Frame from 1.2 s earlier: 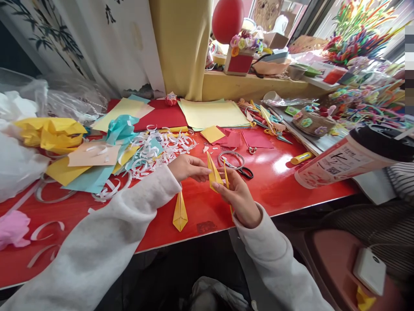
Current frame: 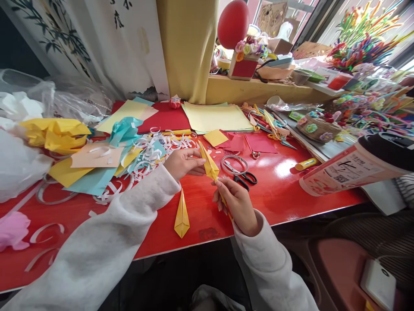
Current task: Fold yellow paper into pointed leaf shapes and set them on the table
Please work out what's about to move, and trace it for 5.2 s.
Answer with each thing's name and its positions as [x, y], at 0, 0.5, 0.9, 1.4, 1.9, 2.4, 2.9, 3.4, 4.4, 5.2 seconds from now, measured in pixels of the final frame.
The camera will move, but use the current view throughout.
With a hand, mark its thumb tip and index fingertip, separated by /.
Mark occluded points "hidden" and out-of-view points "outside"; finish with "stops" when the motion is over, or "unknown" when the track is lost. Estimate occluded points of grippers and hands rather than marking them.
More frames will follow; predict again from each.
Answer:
yellow folded paper leaf: [210, 164] [211, 166] [212, 166] [211, 167] [211, 167] [211, 165] [205, 174] [210, 172] hidden hidden
yellow folded paper leaf: [182, 217] [182, 217] [182, 217] [182, 217] [182, 217] [182, 217] [182, 217] [192, 211] [202, 178] [204, 178]
thin yellow paper stem: [224, 201] [225, 201] [225, 202] [225, 202] [224, 202] [225, 203] [223, 215] stops
left hand: [210, 161]/[207, 160] [211, 162]/[208, 162] [210, 162]/[207, 161] [210, 163]/[207, 162] [209, 163]/[207, 162] [219, 166]/[216, 171] [202, 188]/[204, 188] [186, 211]/[188, 209] [203, 164]/[202, 167] [204, 165]/[204, 167]
right hand: [220, 183]/[214, 185] [220, 183]/[218, 188] [221, 183]/[218, 183] [221, 183]/[216, 179] [221, 183]/[216, 181] [219, 183]/[218, 184] [217, 188]/[216, 189] [219, 186]/[214, 181] [212, 192]/[205, 178] [215, 189]/[206, 179]

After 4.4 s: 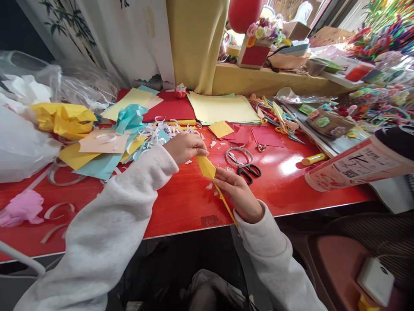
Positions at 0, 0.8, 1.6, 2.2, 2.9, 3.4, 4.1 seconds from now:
thin yellow paper stem: [226, 203] [227, 204] [228, 203] [221, 214] [216, 214] [221, 209] [217, 205]
left hand: [207, 152]/[206, 156] [209, 154]/[208, 156] [209, 141]/[205, 142] [212, 140]/[205, 147] [221, 151]/[208, 159] [220, 157]/[214, 163] [223, 162]/[213, 163]
right hand: [215, 181]/[209, 166] [218, 177]/[210, 168] [220, 174]/[213, 167] [220, 172]/[209, 170] [213, 177]/[208, 179] [216, 174]/[212, 177] [225, 168]/[213, 174]

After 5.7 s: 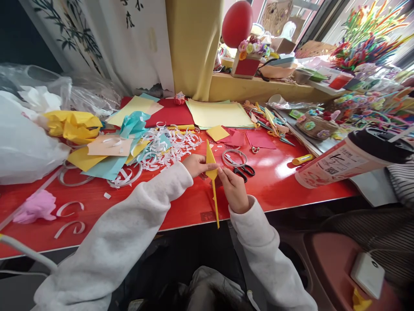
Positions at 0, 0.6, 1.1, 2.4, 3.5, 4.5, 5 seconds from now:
yellow folded paper leaf: [211, 162] [213, 158] [202, 144] [229, 143] [238, 153] [235, 150] [231, 148]
thin yellow paper stem: [215, 202] [217, 197] [214, 183] [216, 179] [224, 179] stops
left hand: [222, 167]/[215, 170] [218, 161]/[211, 164] [214, 154]/[206, 151] [220, 186]/[216, 192] [221, 188]/[224, 189] [220, 180]/[215, 188] [222, 179]/[219, 185]
right hand: [220, 171]/[214, 178] [221, 174]/[209, 182] [211, 182]/[204, 183] [217, 177]/[209, 172] [222, 180]/[222, 192] [219, 182]/[214, 186] [222, 181]/[218, 172]

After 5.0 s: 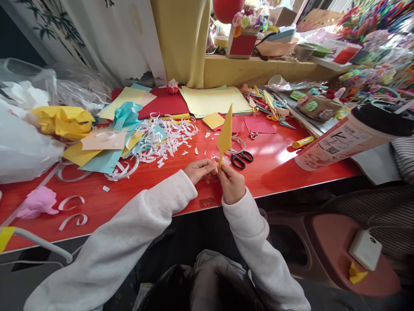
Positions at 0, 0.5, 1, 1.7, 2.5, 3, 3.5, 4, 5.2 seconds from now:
yellow folded paper leaf: [226, 133] [230, 134] [234, 137] [228, 135] [234, 134] [234, 138] [230, 139] [226, 141] [229, 138]
left hand: [218, 165]/[215, 172] [216, 161]/[213, 161] [215, 169]/[219, 156] [216, 169]/[218, 160] [213, 168]/[218, 164] [214, 168]/[220, 165] [217, 174]/[220, 165] [211, 169]/[219, 166] [214, 169]/[217, 161]
right hand: [218, 168]/[214, 159] [216, 166]/[213, 159] [223, 161]/[219, 157] [221, 162]/[216, 157] [217, 168]/[217, 156] [217, 167]/[214, 162] [218, 168]/[217, 164] [214, 169]/[214, 167] [217, 165]/[214, 162]

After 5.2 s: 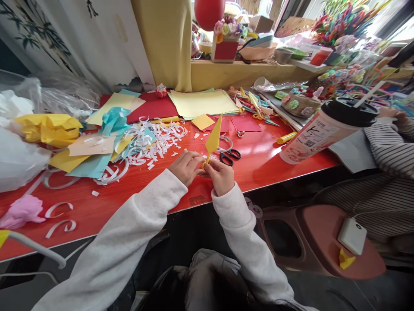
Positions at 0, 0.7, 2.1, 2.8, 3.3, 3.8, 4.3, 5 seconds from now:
yellow folded paper leaf: [214, 137] [214, 138] [258, 136] [212, 88] [190, 94] [193, 84] [191, 87] [194, 94]
thin yellow paper stem: [206, 162] [207, 162] [249, 163] [210, 125] [194, 120] stops
thin white tape roll: [223, 143] [223, 143] [223, 143] [184, 129] [175, 132] [179, 130] [181, 132] [184, 136]
left hand: [202, 167]/[204, 160] [204, 169]/[206, 160] [208, 153]/[208, 149] [172, 130]/[173, 131] [169, 132]/[168, 125] [178, 141]/[178, 143] [181, 144]/[183, 142] [187, 151]/[187, 150]
right hand: [204, 163]/[202, 161] [204, 164]/[201, 160] [248, 166]/[249, 155] [210, 127]/[203, 125] [192, 121]/[189, 120] stops

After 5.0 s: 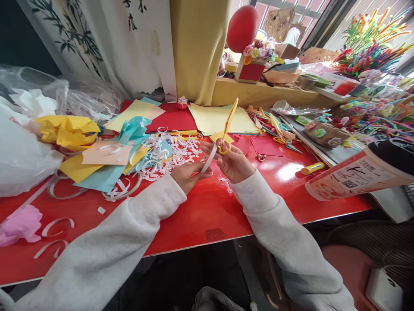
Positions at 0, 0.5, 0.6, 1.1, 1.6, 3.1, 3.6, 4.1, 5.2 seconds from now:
yellow folded paper leaf: [231, 117] [232, 113] [231, 113] [228, 115] [226, 117] [220, 119] [200, 119] [199, 117] [200, 114]
thin yellow paper stem: [224, 145] [223, 147] [223, 148] [222, 149] [220, 149] [217, 152] [207, 150] stops
thin white tape roll: [209, 158] [210, 157] [209, 157] [210, 158] [209, 162] [211, 168] hidden hidden hidden
left hand: [211, 175]/[210, 173] [206, 170]/[209, 159] [206, 170]/[209, 164] [208, 172]/[207, 170] [209, 172]/[206, 171] [202, 163]/[204, 165] [210, 167]/[204, 163] [209, 164]/[206, 161] [209, 163]/[208, 163]
right hand: [222, 146]/[218, 146] [220, 147]/[216, 147] [220, 148]/[216, 148] [219, 151]/[217, 149] [217, 151]/[215, 151] [213, 151]/[213, 152] [209, 154]/[206, 150] stops

